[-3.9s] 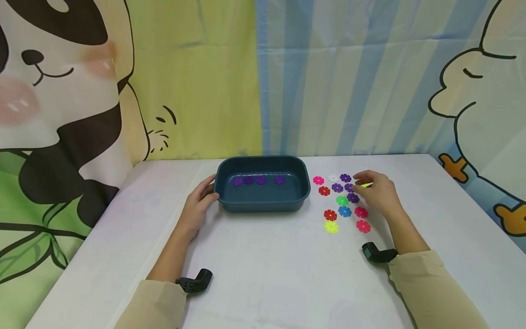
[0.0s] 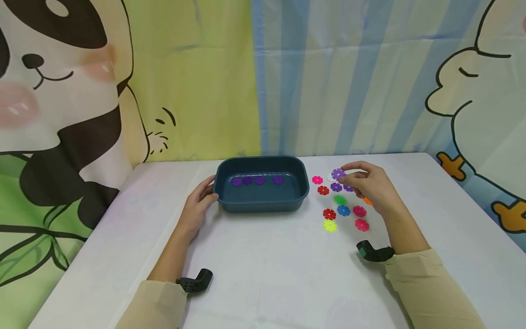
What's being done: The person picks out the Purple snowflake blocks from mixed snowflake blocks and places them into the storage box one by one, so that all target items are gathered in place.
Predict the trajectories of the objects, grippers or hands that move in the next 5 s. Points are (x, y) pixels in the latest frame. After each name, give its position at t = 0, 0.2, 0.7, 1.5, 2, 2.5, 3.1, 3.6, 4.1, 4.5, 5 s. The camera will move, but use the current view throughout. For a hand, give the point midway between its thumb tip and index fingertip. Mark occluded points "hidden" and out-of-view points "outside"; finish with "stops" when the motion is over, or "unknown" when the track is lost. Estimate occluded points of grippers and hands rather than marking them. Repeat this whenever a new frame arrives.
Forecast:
purple snowflake block: (338, 174) (333, 172) (317, 168) (285, 170) (269, 172) (253, 176) (247, 178) (242, 184) (237, 191) (235, 194) (235, 196)
right hand: (340, 173) (334, 171) (318, 165) (285, 170) (269, 173) (251, 176) (245, 179) (240, 186) (235, 193) stops

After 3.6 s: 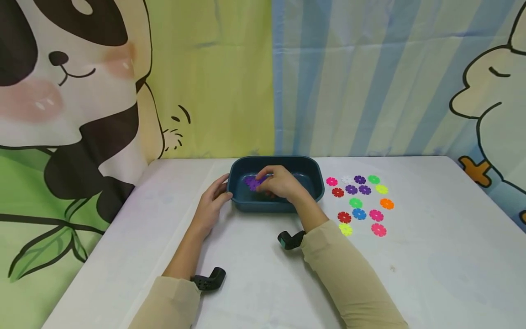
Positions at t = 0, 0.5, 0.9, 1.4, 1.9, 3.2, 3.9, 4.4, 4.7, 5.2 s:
purple snowflake block: (256, 184) (250, 190) (248, 194) stops
right hand: (253, 186) (248, 192) (247, 192) (247, 188) (253, 182) (281, 176) (305, 172) (321, 168) (335, 163) (351, 162)

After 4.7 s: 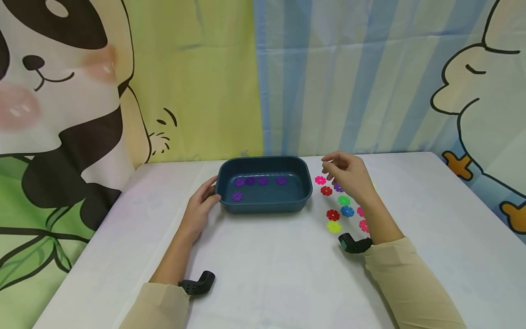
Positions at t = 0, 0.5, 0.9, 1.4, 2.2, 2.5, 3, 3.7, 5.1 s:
purple snowflake block: (352, 187) (352, 187) (352, 187) (352, 187) (352, 185) (352, 186) (352, 186) (351, 185) (347, 159)
right hand: (322, 162) (337, 160) (348, 166) (355, 177) (353, 189) (353, 189) (353, 188) (351, 186) (350, 157)

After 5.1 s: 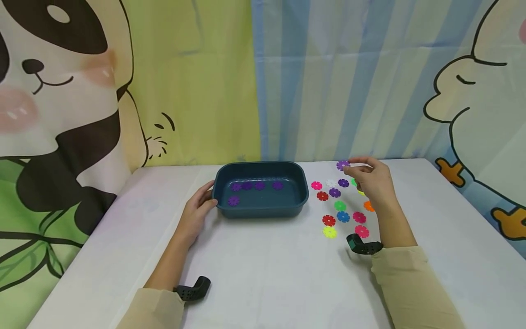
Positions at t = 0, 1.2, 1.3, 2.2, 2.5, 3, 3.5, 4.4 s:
purple snowflake block: (343, 164) (305, 164) (301, 164) (277, 169) (268, 172) (258, 178) (249, 191) (246, 200)
right hand: (346, 163) (306, 162) (303, 163) (278, 167) (268, 171) (257, 178) (248, 190) (248, 195)

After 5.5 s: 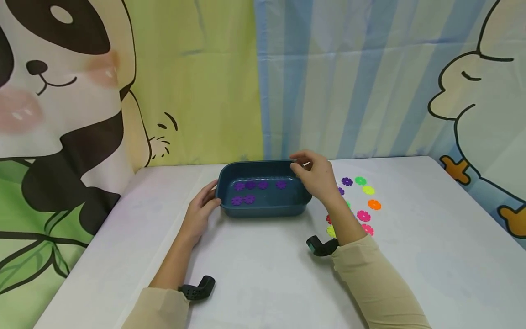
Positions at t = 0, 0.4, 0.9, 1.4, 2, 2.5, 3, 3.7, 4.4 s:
purple snowflake block: (341, 191) (341, 191) (341, 191) (341, 191) (338, 191) (337, 190) (338, 190) (338, 189) (336, 172)
right hand: (289, 161) (305, 163) (323, 167) (338, 178) (340, 188) (339, 192) (339, 191) (340, 188) (338, 169)

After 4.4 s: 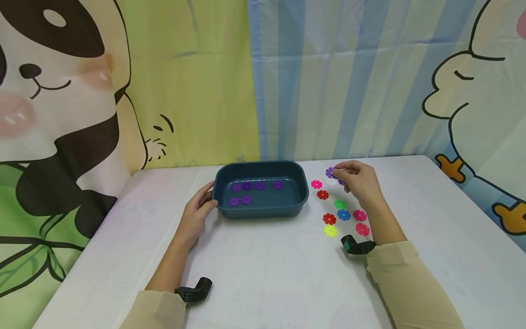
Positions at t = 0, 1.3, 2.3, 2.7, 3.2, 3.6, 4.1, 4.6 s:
purple snowflake block: (331, 172) (287, 169) (260, 183) (260, 188) (259, 196) stops
right hand: (334, 169) (290, 166) (262, 179) (260, 184) (259, 193) (259, 195) (259, 195) (264, 184)

